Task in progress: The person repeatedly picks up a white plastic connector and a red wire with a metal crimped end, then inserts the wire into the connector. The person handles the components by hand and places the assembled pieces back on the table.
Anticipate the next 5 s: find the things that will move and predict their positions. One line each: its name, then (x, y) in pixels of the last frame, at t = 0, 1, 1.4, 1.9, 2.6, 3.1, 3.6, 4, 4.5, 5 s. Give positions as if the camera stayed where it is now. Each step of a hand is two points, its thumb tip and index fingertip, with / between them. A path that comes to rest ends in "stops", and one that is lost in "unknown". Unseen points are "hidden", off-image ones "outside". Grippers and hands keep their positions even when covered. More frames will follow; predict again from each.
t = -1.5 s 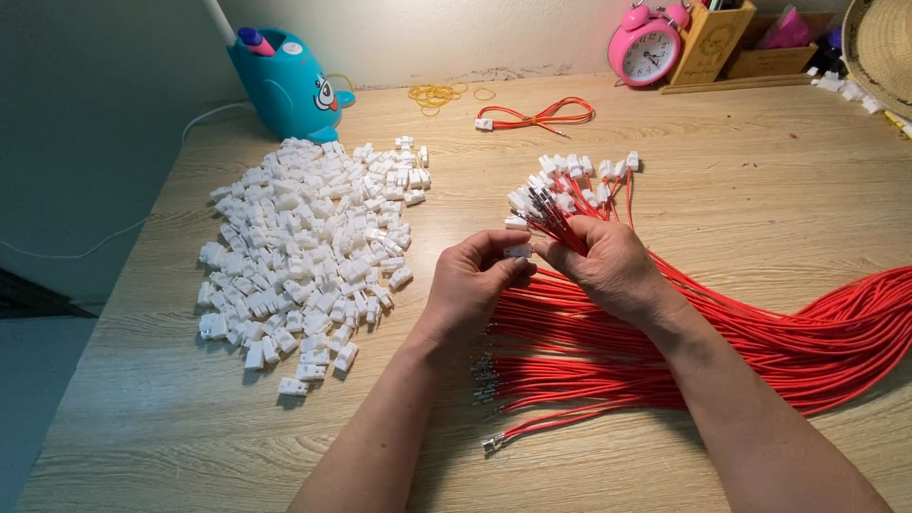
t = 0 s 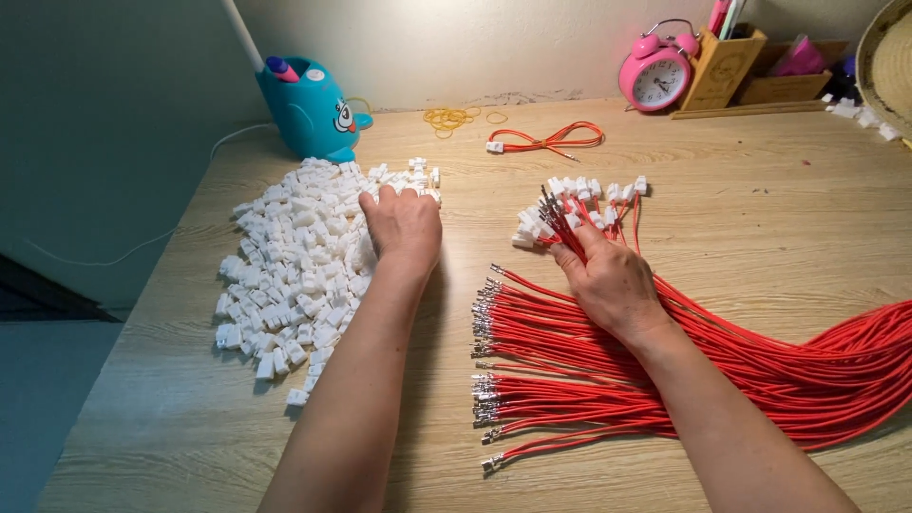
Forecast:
bunch of red wires with metal crimped ends: (570, 238) (564, 256) (567, 244) (577, 244) (573, 243) (574, 243) (572, 251) (574, 247) (573, 249) (568, 256)
white plastic connector: hidden hidden (497, 267) (502, 263) (502, 255) (509, 262) (503, 258) (509, 260) (509, 262) (516, 266)
left hand: (424, 215)/(426, 214) (500, 241)/(509, 244) (492, 252)/(508, 241) (506, 269)/(509, 234) (494, 256)/(500, 227) (506, 267)/(517, 236) (490, 246)/(496, 249) (492, 243)/(499, 254) (498, 242)/(501, 253) (506, 247)/(507, 256)
right hand: (556, 245)/(567, 249) (550, 268)/(546, 260) (546, 253)/(551, 258) (544, 265)/(550, 265) (540, 250)/(549, 265) (548, 255)/(555, 260) (544, 266)/(552, 264) (548, 263)/(555, 262) (548, 262)/(553, 263) (543, 267)/(548, 265)

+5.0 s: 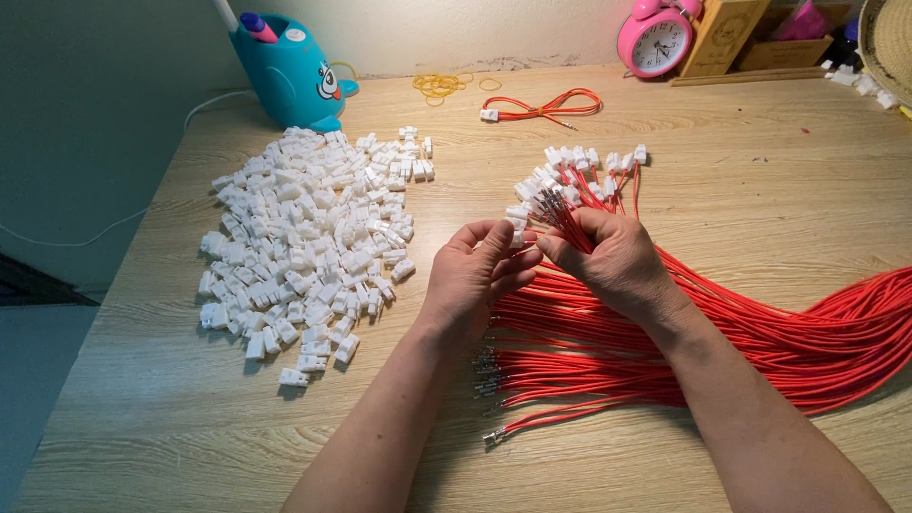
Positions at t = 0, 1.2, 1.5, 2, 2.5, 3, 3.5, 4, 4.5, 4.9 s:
left hand: (506, 220)/(506, 229) (512, 229)/(513, 220) (515, 231)/(516, 224) (516, 233)/(517, 219) (515, 234)/(518, 221) (518, 235)/(519, 224) (500, 231)/(504, 217) (499, 230)/(508, 217) (509, 233)/(516, 222) (514, 232)/(517, 223)

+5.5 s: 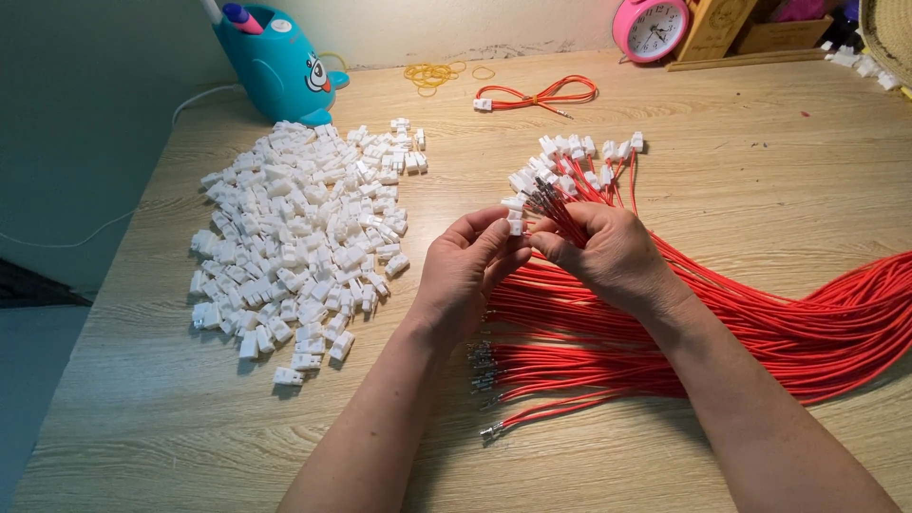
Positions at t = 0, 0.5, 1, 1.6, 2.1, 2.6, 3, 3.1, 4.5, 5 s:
bunch of red wires with metal crimped ends: (564, 221) (569, 221) (564, 223) (554, 220) (555, 208) (555, 212) (558, 203) (566, 200) (585, 185) (614, 179)
bunch of red wires with white connectors: (587, 175) (587, 175) (587, 175) (587, 175) (587, 175) (587, 175) (587, 175) (587, 175) (613, 174) (640, 162)
left hand: (504, 223)/(507, 213) (511, 225)/(514, 217) (514, 225)/(517, 219) (508, 222)/(509, 217) (400, 261)/(398, 250) (438, 228)/(443, 220) (491, 225)/(492, 204) (490, 223)/(491, 204) (524, 229)/(521, 237) (489, 322)/(489, 340)
right hand: (531, 239)/(533, 235) (534, 239)/(542, 240) (538, 239)/(544, 240) (537, 235)/(542, 239) (545, 219)/(554, 216) (542, 229)/(547, 222) (547, 216)/(552, 215) (549, 216)/(551, 218) (580, 202)/(586, 200) (607, 190)/(612, 199)

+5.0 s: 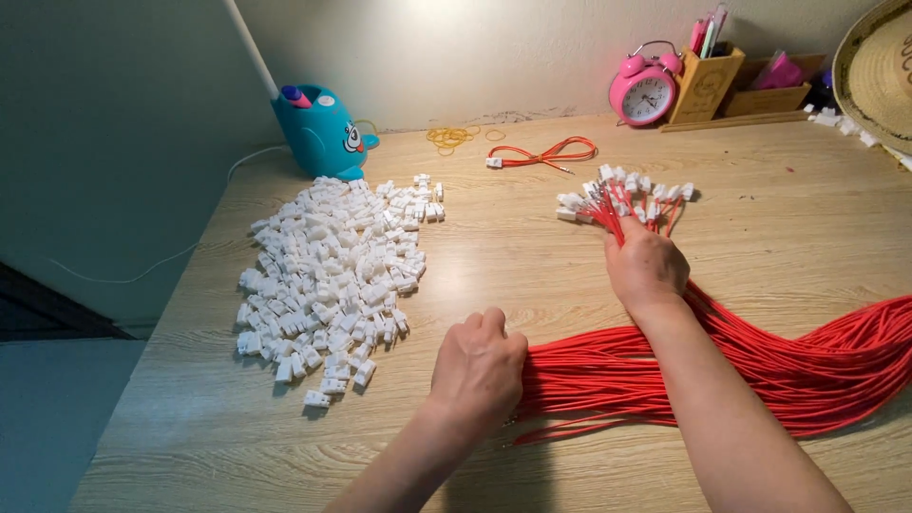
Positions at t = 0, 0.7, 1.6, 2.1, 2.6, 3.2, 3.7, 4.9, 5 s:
bunch of red wires with metal crimped ends: (614, 225) (570, 236) (570, 248) stops
white plastic connector: hidden hidden hidden hidden (496, 262) (511, 259) (515, 260) (531, 262) (531, 261)
left hand: (499, 347)/(499, 365) (509, 264)/(522, 244) (522, 259)/(526, 259) (515, 247)/(523, 251) (504, 272)/(502, 239) (509, 265)/(517, 243) (509, 263)/(518, 248) (530, 265)/(529, 254) (529, 264)/(529, 252)
right hand: (609, 234)/(614, 243) (550, 251)/(557, 260) (548, 253)/(552, 260) (539, 256)/(541, 256) (545, 245)/(547, 253) (541, 249)/(544, 256) (547, 262)/(550, 267) (546, 266)/(546, 269) (541, 265)/(542, 269)

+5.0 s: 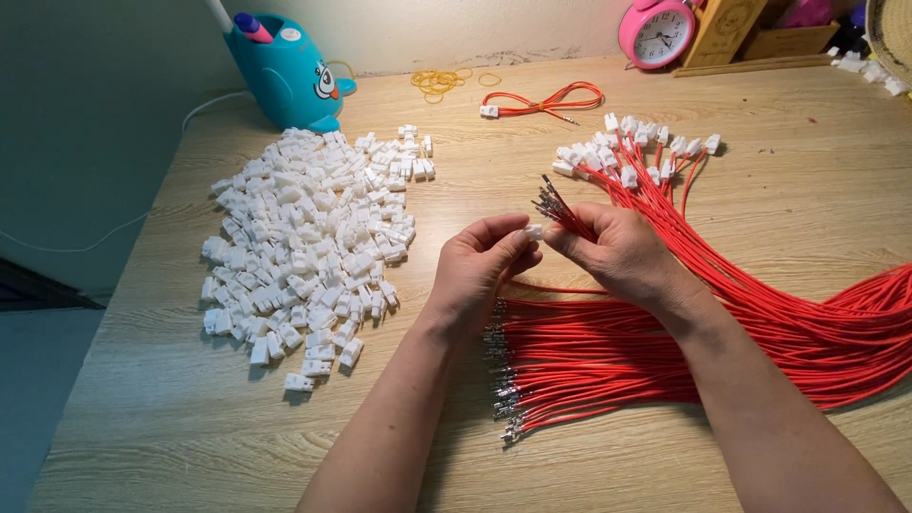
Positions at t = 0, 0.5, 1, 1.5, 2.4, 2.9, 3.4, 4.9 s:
white plastic connector: (534, 232) (527, 228) (567, 185) stops
left hand: (527, 233)/(526, 218) (526, 227)/(522, 213) (424, 225)/(426, 212) (413, 232)/(411, 226) (521, 228)/(519, 222) (524, 229)/(524, 231) (527, 234)/(530, 235) (527, 246)/(515, 205)
right hand: (541, 234)/(542, 238) (544, 227)/(547, 224) (557, 218)/(568, 224) (557, 217)/(563, 223) (545, 223)/(549, 228) (536, 232)/(541, 242) stops

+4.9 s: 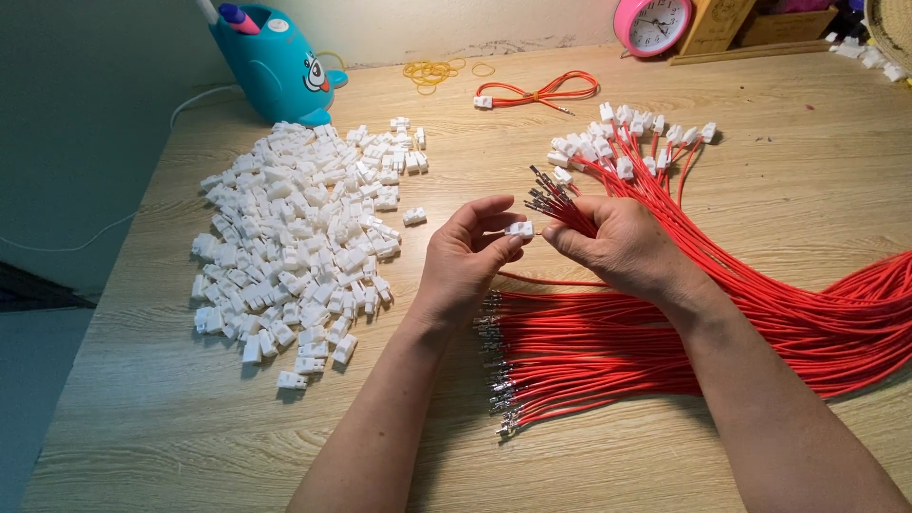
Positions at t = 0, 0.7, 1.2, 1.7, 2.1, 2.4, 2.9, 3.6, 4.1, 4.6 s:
left hand: (523, 238)/(510, 197) (522, 236)/(514, 198) (524, 241)/(515, 199) (523, 240)/(518, 207) (524, 242)/(524, 216) (526, 240)/(529, 219) (526, 238)/(529, 219) (528, 236)/(531, 217) (525, 240)/(531, 219) (532, 241)/(540, 221)

